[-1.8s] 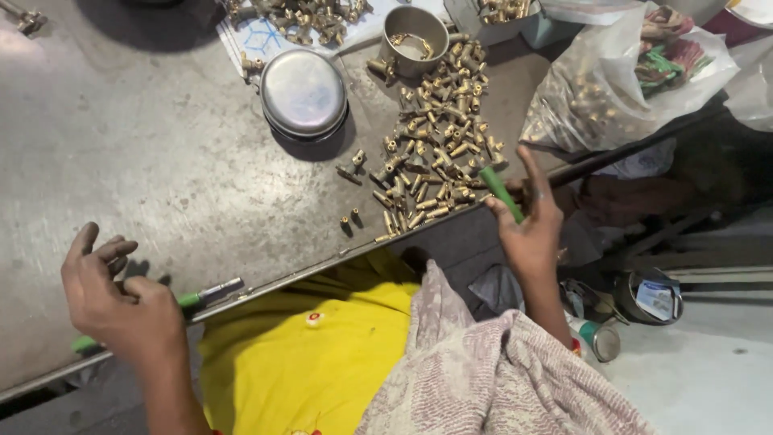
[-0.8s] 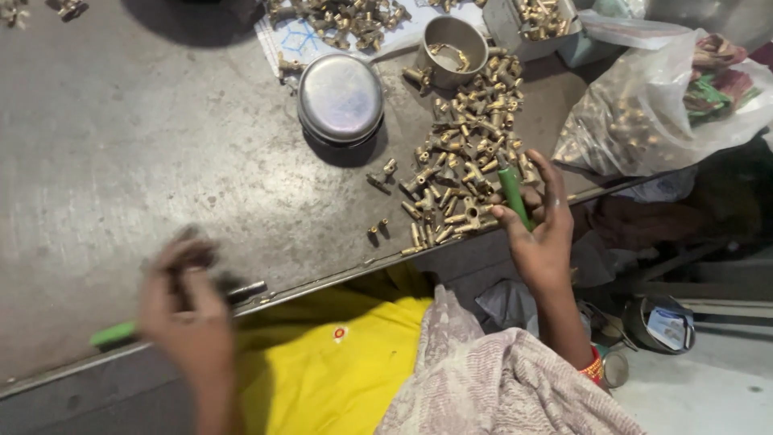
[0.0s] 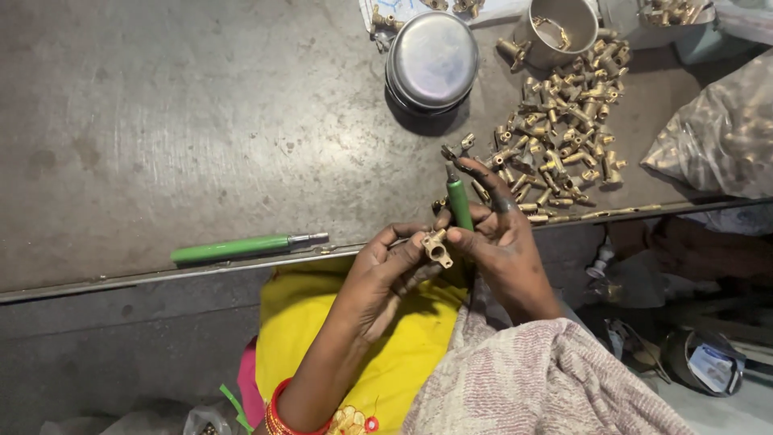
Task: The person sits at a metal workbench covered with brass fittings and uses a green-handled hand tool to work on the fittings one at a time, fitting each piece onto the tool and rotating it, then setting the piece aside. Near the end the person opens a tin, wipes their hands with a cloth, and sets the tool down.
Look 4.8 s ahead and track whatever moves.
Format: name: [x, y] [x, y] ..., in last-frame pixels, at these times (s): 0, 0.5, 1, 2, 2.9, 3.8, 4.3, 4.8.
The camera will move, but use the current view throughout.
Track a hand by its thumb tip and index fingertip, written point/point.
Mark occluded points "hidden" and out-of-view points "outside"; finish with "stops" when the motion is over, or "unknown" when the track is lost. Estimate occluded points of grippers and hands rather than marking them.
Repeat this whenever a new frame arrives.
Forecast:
green-handled tool with thin tip: [459, 203] [492, 196] [597, 207] [559, 234] [479, 239] [464, 243] [458, 242] [448, 238]
brass valve fitting: [436, 248] [417, 233] [397, 199] [385, 203] [385, 203] [378, 195] [382, 186] [407, 200]
left hand: [419, 239]/[427, 230] [407, 231]/[405, 213] [398, 193]/[409, 169] [454, 202]/[448, 191] [440, 200]/[436, 186] [385, 189]/[390, 176] [392, 182]/[383, 175] [416, 205]/[396, 181]
right hand: [448, 235]/[465, 163] [475, 220]/[507, 154] [582, 220]/[632, 173] [554, 250]/[591, 199] [491, 253]/[499, 186] [475, 253]/[481, 189] [468, 257]/[475, 193] [451, 248]/[466, 178]

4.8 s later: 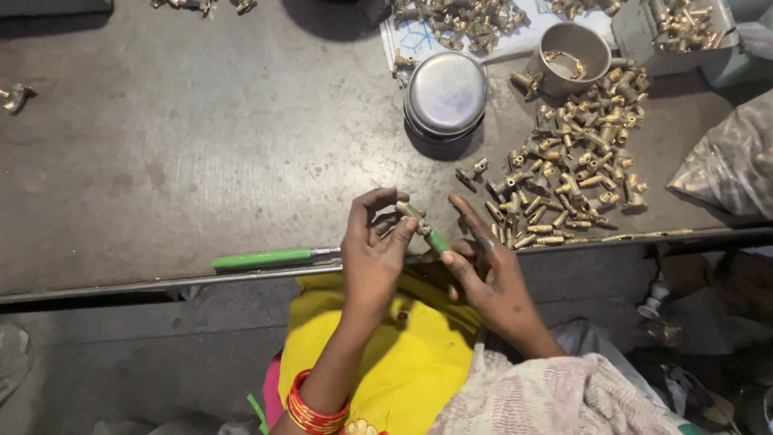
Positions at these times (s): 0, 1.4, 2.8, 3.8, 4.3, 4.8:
green-handled tool with thin tip: [441, 248] [492, 251] [569, 237] [588, 204] [619, 166] [624, 172]
brass valve fitting: [413, 217] [427, 224] [439, 212] [463, 186] hidden hidden
left hand: [410, 217]/[395, 196] [426, 208]/[421, 192] [446, 206]/[446, 172] [442, 202]/[465, 166] [460, 194]/[485, 154] [317, 191]/[311, 165]
right hand: [444, 257]/[457, 194] [502, 249]/[504, 204] [572, 247]/[599, 200] [580, 221]/[629, 170] [607, 171]/[658, 131] [616, 178]/[661, 144]

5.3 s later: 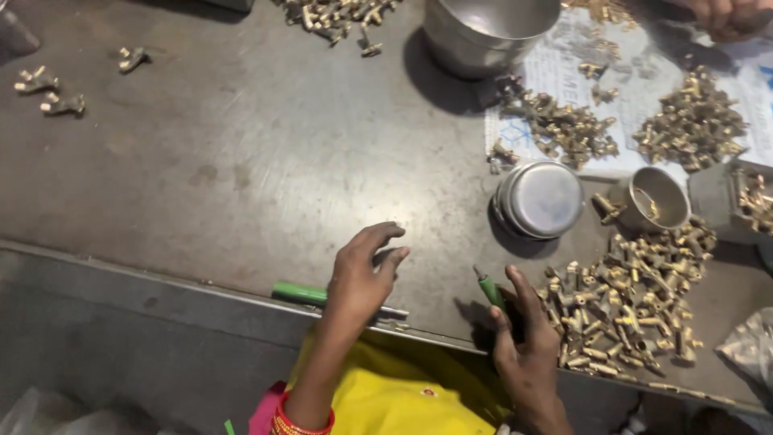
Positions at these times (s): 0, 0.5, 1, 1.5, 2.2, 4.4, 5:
green-handled tool with thin tip: [492, 294] [481, 293] [486, 291] [486, 293] [483, 298] [473, 316] [462, 339]
left hand: [402, 248]/[398, 229] [409, 253]/[402, 235] [414, 252]/[407, 235] [415, 254]/[408, 237] [296, 410]/[283, 394] outside outside
right hand: [500, 310]/[518, 269] [487, 307]/[498, 263] [490, 307]/[500, 262] [493, 308]/[500, 263] [502, 318]/[493, 266] [479, 318]/[489, 281] [463, 343]/[480, 304]

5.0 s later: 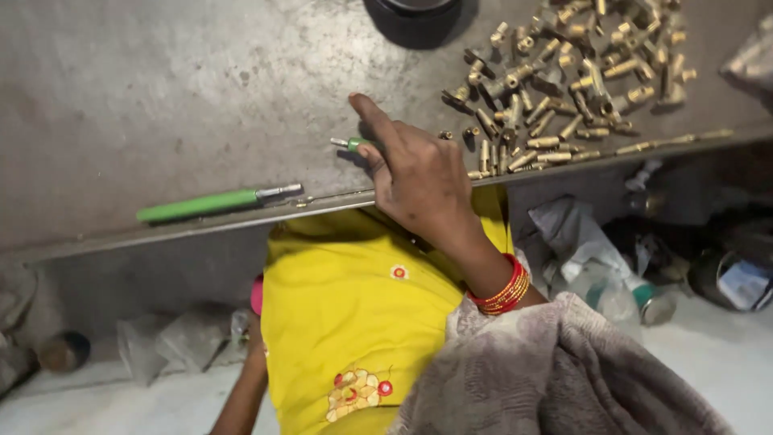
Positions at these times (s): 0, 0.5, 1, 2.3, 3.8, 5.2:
green-handled tool with thin tip: [358, 145] [346, 144] [353, 131] [348, 146] [351, 170] [355, 189]
left hand: [275, 300]/[279, 287] [258, 296]/[273, 273] [258, 283]/[276, 267] [275, 288]/[288, 277] [287, 307]/[263, 291] [209, 63]/[217, 41]
right hand: [367, 148]/[357, 88] [352, 146]/[347, 92] [362, 131]/[359, 83] [354, 140]/[335, 88] [354, 174]/[331, 112] [466, 45]/outside

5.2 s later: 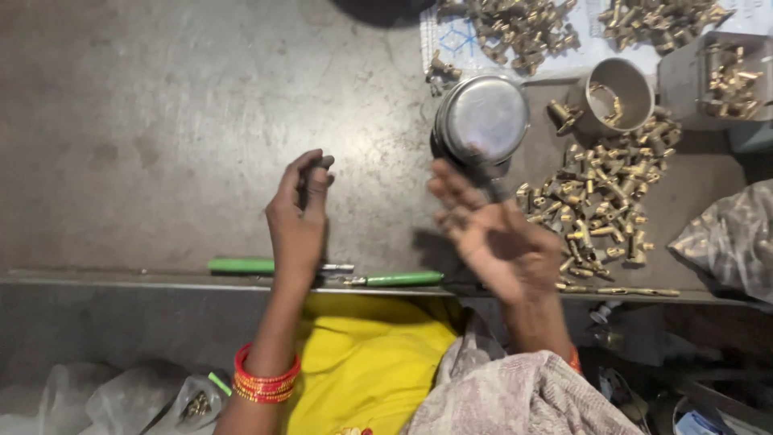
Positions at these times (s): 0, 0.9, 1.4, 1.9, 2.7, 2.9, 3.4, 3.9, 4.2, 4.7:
round steel tin: [483, 121] [507, 108] [399, 180] [349, 171] [372, 186] [344, 173] [374, 192] [375, 188] [370, 186] [373, 195]
left hand: [326, 169]/[324, 151] [528, 156]/[511, 53] [347, 176]/[389, 151] [293, 168]/[329, 141] [305, 179]/[355, 155] [270, 172]/[312, 138] [307, 183]/[352, 152] [311, 184]/[352, 150] [296, 181]/[341, 146] [300, 189]/[348, 155]
right hand: [513, 205]/[474, 151] [603, 247]/[620, 184] [423, 241]/[423, 161] [420, 282]/[377, 215] [399, 295]/[402, 193] [407, 304]/[398, 217] [445, 313]/[411, 198] [413, 261]/[446, 172] [419, 269]/[432, 192] [455, 324]/[436, 193]

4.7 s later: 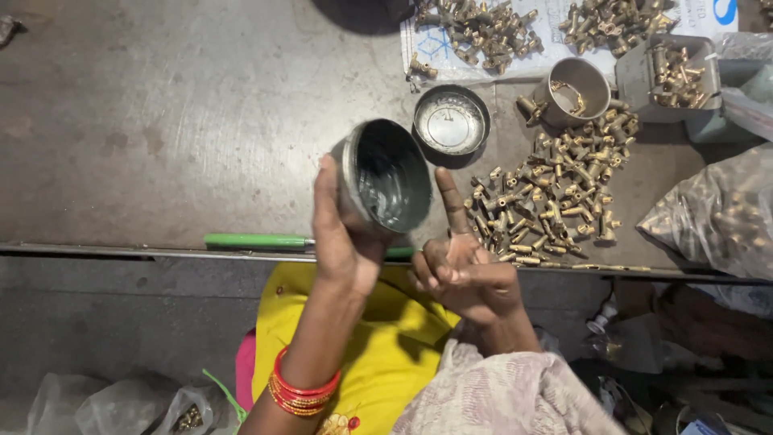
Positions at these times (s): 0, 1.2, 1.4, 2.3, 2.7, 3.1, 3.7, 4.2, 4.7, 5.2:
round steel tin: [382, 178] [354, 163] [327, 159] [496, 103] [487, 111] [484, 111] [486, 106] [482, 110] [504, 110] [504, 110]
left hand: [320, 164]/[361, 140] [278, 158]/[329, 132] [251, 157]/[301, 127] [504, 145]/[506, 56] [491, 155]/[499, 81] [491, 149]/[496, 80] [493, 144]/[497, 77] [491, 148]/[495, 82] [491, 192]/[488, 130] [447, 215]/[441, 184]
right hand: [455, 281]/[437, 174] [431, 254]/[431, 187] [465, 268]/[450, 177] [572, 233]/[609, 199] [573, 234]/[607, 201] [573, 235]/[607, 202] [572, 233]/[604, 203] [572, 232]/[601, 202] outside outside

